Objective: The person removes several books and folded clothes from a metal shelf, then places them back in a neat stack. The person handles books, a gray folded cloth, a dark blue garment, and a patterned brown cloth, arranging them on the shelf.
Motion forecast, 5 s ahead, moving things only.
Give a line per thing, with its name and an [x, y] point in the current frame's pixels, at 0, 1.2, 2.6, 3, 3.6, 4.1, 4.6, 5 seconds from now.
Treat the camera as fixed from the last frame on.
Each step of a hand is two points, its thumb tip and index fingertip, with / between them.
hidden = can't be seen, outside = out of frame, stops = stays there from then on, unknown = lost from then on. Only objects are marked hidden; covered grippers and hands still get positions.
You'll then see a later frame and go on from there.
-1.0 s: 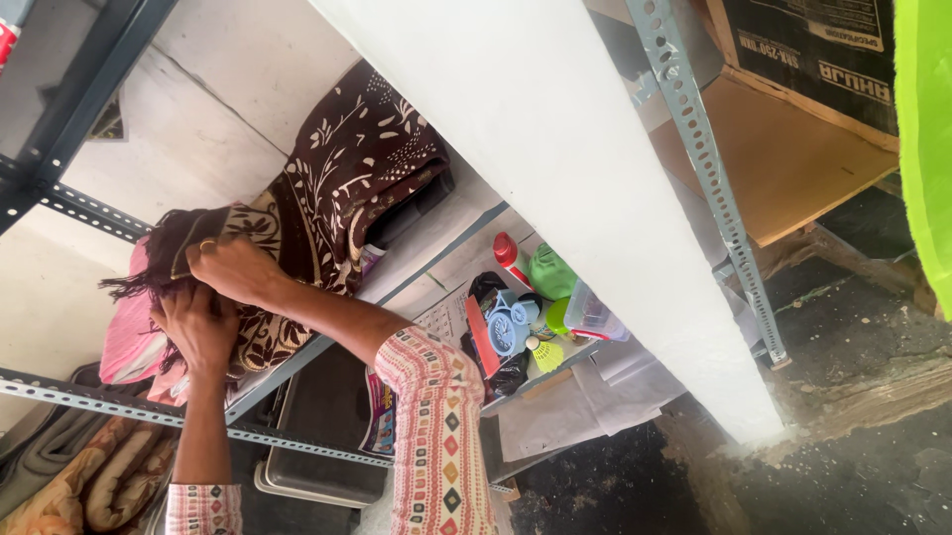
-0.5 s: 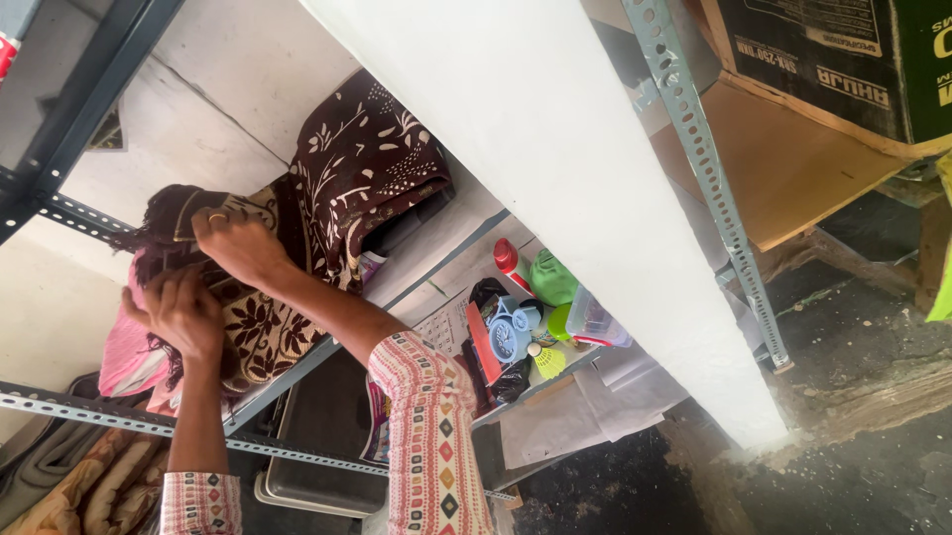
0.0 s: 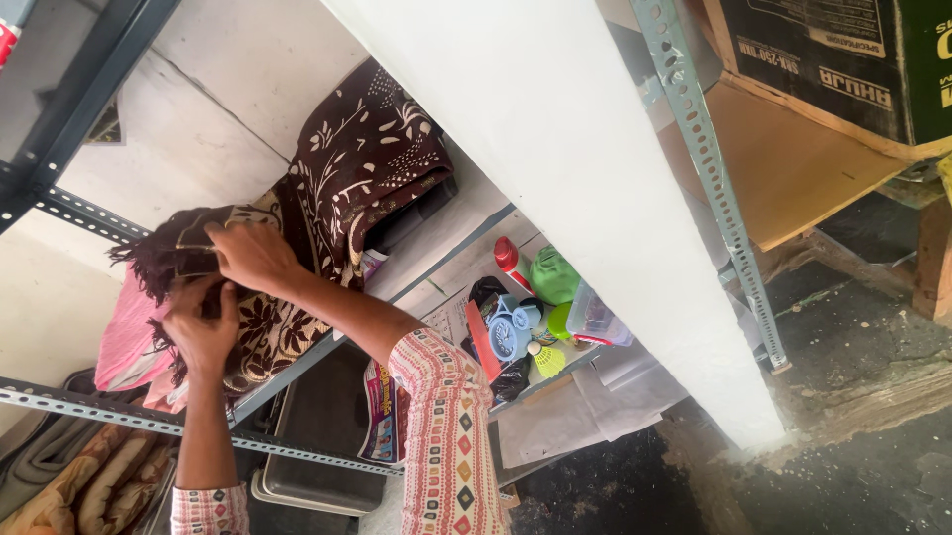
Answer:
brown floral patterned cloth: [297, 235] [310, 227] [310, 204] [319, 202] [325, 204] [320, 208] [300, 189] [315, 213]
left hand: [224, 280]/[217, 271] [212, 253]/[248, 242] [263, 221]/[243, 208] [295, 254]/[297, 219] [246, 243]/[248, 246] [325, 254]/[309, 232] [330, 255]/[313, 228] [304, 287]/[296, 286]
right hand: [220, 242]/[216, 235] [237, 259]/[230, 249] [228, 160]/[244, 152] [306, 58]/[312, 68] [313, 16]/[313, 52] [277, 9]/[285, 16] [234, 201]/[204, 190] [289, 234]/[295, 224]

